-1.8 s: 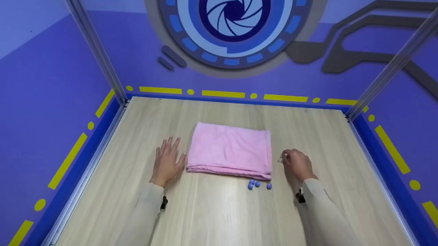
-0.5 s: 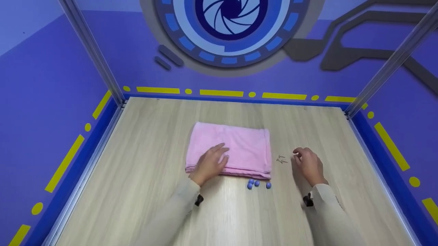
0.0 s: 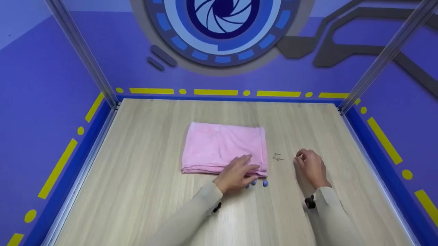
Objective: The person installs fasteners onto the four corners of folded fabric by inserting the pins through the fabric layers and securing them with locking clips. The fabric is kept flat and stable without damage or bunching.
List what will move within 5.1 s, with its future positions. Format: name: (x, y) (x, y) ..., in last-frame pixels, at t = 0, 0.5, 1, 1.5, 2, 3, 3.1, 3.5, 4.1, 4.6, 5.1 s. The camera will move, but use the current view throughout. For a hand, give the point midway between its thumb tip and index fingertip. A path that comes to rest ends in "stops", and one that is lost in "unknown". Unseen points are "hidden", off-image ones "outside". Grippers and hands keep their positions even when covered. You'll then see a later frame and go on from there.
small metal pin: (296, 158) (301, 163) (301, 163) (296, 158) (279, 154) (258, 146) (257, 146) (253, 146) stops
left hand: (260, 174) (269, 183) (268, 178) (261, 166) (257, 159) (251, 156) (251, 156) (252, 157) (253, 157) (254, 158) (255, 159)
right hand: (298, 160) (304, 166) (305, 165) (299, 160) (282, 155) (261, 146) (259, 146) (256, 146) (254, 147) stops

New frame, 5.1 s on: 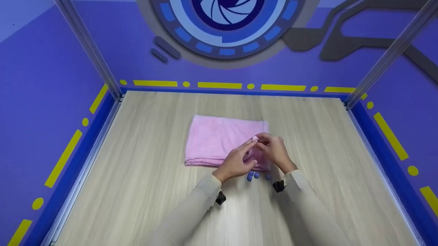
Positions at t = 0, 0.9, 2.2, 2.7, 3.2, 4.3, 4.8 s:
blue locking clip: (268, 176) hidden hidden hidden (242, 144) (247, 143) (248, 144)
left hand: (258, 153) (269, 181) (266, 180) (254, 154) (248, 145) stops
right hand: (257, 143) (262, 147) (262, 151) (260, 150) (259, 149) stops

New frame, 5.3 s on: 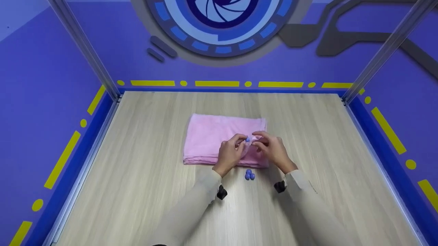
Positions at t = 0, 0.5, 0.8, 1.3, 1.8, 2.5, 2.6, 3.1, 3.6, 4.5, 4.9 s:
blue locking clip: (248, 139) (250, 141) (251, 141) (251, 140) (251, 134) (232, 124) (230, 123) (218, 117) stops
left hand: (249, 142) (251, 145) (252, 145) (254, 155) (249, 147) (231, 130) (229, 129) (222, 131) (220, 134) (218, 137) (217, 144)
right hand: (255, 142) (255, 143) (255, 144) (257, 144) (259, 139) (271, 143) (272, 143) (275, 146) (278, 147) (280, 146) (281, 150)

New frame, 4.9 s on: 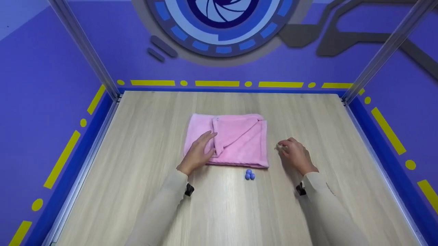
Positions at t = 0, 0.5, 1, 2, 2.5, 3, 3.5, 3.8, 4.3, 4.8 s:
small metal pin: (279, 147) (278, 147) (278, 148) (285, 152) (290, 150) (290, 151) (288, 151) (288, 151) (286, 148) (279, 144)
left hand: (218, 144) (213, 148) (212, 148) (256, 160) (266, 175) (266, 173) (267, 171) (268, 169) (264, 159) (258, 151)
right hand: (282, 150) (280, 152) (281, 153) (288, 156) (292, 154) (293, 155) (291, 154) (291, 156) (288, 150) (282, 148)

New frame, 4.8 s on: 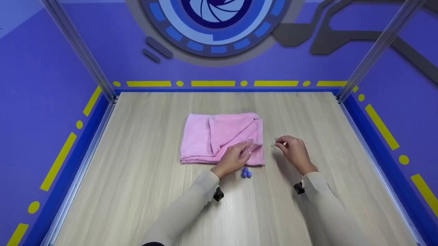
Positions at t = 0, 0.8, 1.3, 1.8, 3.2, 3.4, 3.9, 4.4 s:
small metal pin: (275, 142) (265, 139) (259, 140) (253, 140) (249, 142) stops
left hand: (254, 149) (250, 145) (250, 144) (250, 145) (251, 146) (251, 147) (252, 148) (251, 160)
right hand: (278, 146) (267, 139) (261, 140) (257, 140) (252, 142) (251, 144) stops

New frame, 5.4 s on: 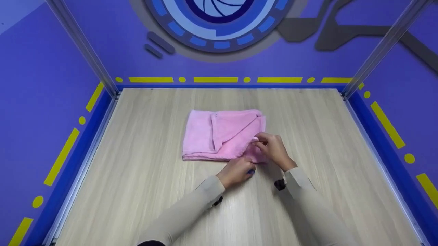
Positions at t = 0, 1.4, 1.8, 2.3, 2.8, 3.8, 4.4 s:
blue locking clip: (251, 172) (244, 144) (242, 138) (244, 138) (244, 139) (249, 138) (249, 139)
left hand: (252, 175) (249, 147) (246, 140) (248, 141) (248, 140) (249, 142) (251, 145)

